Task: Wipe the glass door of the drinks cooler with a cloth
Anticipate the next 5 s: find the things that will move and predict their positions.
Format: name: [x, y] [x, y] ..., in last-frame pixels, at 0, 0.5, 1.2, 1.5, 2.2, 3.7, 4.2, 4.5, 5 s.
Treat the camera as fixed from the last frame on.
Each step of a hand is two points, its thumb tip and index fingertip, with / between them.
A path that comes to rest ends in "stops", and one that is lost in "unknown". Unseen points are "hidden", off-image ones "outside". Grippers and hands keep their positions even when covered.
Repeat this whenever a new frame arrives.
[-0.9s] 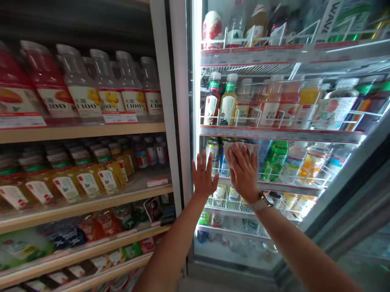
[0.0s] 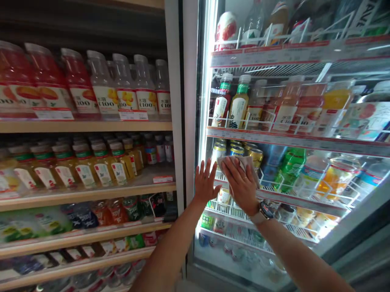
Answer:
white cleaning cloth: [238, 168] [233, 189] [237, 198] [248, 167] [274, 175] [291, 209] [337, 196] [334, 215] [384, 204]
left hand: [223, 185]/[215, 164] [220, 180]/[215, 165] [218, 179]/[215, 165] [217, 178]/[215, 165] [248, 190]/[247, 172] [271, 200]/[274, 183] [312, 193]/[316, 176] [311, 193]/[316, 175] [309, 191]/[317, 176]
right hand: [231, 178]/[221, 163] [230, 197]/[218, 186] [234, 205]/[221, 194] [241, 178]/[234, 163] [262, 184]/[258, 169] [286, 216]/[272, 202] [322, 205]/[314, 190] [330, 223]/[317, 208] [357, 213]/[370, 199]

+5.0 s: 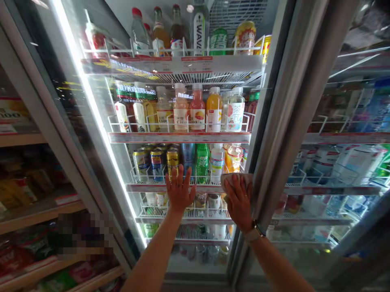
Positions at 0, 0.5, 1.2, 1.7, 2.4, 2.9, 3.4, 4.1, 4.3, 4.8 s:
white cleaning cloth: [237, 182] [221, 185] [172, 206] [139, 173] [135, 180] [141, 201] [143, 172] [180, 202] [203, 165] [223, 198]
left hand: [195, 184]/[189, 171] [194, 187]/[189, 171] [143, 194]/[128, 181] [118, 193]/[102, 178] [119, 196]/[107, 179] [122, 197]/[108, 179] [119, 196]/[107, 179] [125, 192]/[106, 178] [154, 191]/[137, 173] [206, 191]/[203, 175]
right hand: [229, 194]/[225, 182] [216, 196]/[208, 184] [168, 215]/[153, 208] [136, 185]/[116, 172] [135, 192]/[115, 181] [138, 210]/[121, 202] [143, 184]/[124, 174] [181, 209]/[163, 204] [201, 177]/[186, 165] [221, 209]/[206, 201]

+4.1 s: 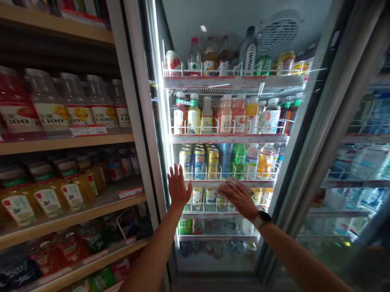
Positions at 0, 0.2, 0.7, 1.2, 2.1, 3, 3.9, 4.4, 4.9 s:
white cleaning cloth: [233, 190] [258, 157] [268, 186] [276, 161] [282, 167] [351, 175] [375, 185] outside hidden
glass cooler door: [223, 147] [223, 147] [223, 147] [223, 147] [223, 147] [244, 142] [347, 176] hidden hidden
left hand: [191, 180]/[181, 167] [224, 177]/[215, 161] [256, 180]/[256, 166] [250, 179]/[252, 167] [252, 180]/[253, 167] [307, 171]/[301, 170] [385, 210]/[387, 230] unknown
right hand: [233, 196]/[218, 192] [254, 167]/[244, 157] [266, 196]/[255, 189] [270, 172]/[265, 161] [276, 178]/[271, 165] [353, 191]/[362, 176] [376, 200]/[381, 176] unknown

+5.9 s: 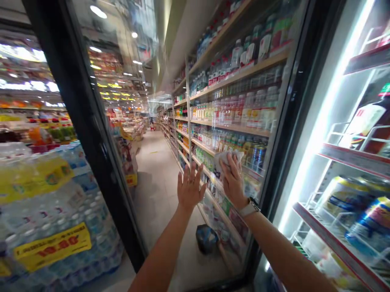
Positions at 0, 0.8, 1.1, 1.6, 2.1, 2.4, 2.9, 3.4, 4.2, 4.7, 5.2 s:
white cleaning cloth: [227, 163] [222, 163] [218, 184] [219, 162] [221, 194] [236, 158] [237, 200] [240, 188] [245, 193] [236, 178] [229, 190]
glass cooler door: [192, 142] [201, 148] [201, 149] [201, 149] [201, 149] [201, 149] [196, 150] [199, 147] [202, 147] [200, 146] [196, 144]
left hand: [206, 181]/[201, 166] [206, 183]/[200, 166] [206, 182]/[201, 166] [205, 182]/[199, 166] [206, 182]/[201, 166] [205, 182]/[203, 167] [228, 191]/[227, 176] [229, 190]/[229, 175] [228, 187]/[228, 174] [226, 187]/[226, 173] [222, 182]/[221, 168]
right hand: [225, 174]/[220, 160] [216, 170]/[207, 159] [214, 190]/[204, 183] [213, 170]/[205, 158] [217, 197]/[207, 190] [228, 167]/[227, 152] [233, 206]/[226, 195] [233, 198]/[234, 188] [237, 203]/[239, 190] [227, 188]/[234, 176] [221, 196]/[222, 184]

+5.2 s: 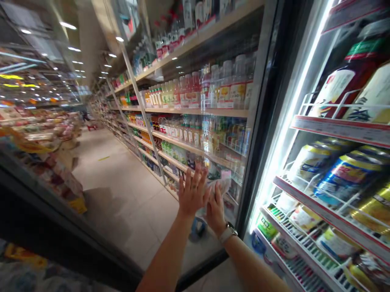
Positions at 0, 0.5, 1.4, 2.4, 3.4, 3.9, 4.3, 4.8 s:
white cleaning cloth: [218, 190] [216, 191] [217, 188] [222, 161] [221, 180] [222, 163] [218, 192] [220, 158]
right hand: [209, 199]/[210, 187] [207, 200]/[211, 189] [211, 198]/[210, 188] [211, 171]/[217, 155] [210, 190]/[213, 178] [213, 174]/[219, 159] [212, 201]/[211, 191] [212, 168]/[216, 152]

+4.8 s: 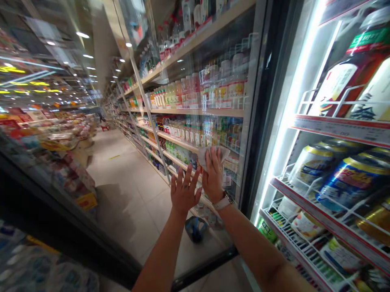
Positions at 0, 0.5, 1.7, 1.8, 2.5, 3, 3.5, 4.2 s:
white cleaning cloth: [213, 158] [208, 199] [190, 155] [182, 172] [146, 171] [133, 203] [115, 203] outside
glass cooler door: [163, 145] [163, 146] [151, 142] [153, 142] [154, 151] [148, 151] [130, 150] [42, 200]
left hand: [202, 186]/[199, 170] [202, 186]/[198, 170] [142, 195]/[126, 183] [142, 198]/[126, 186] [116, 210]/[88, 199] [112, 216]/[83, 201] [73, 219]/[14, 201] unknown
right hand: [205, 169]/[207, 152] [205, 204]/[198, 195] [184, 170]/[178, 150] [180, 185]/[167, 170] [144, 180]/[118, 163] [131, 214]/[107, 211] [104, 217]/[78, 210] outside

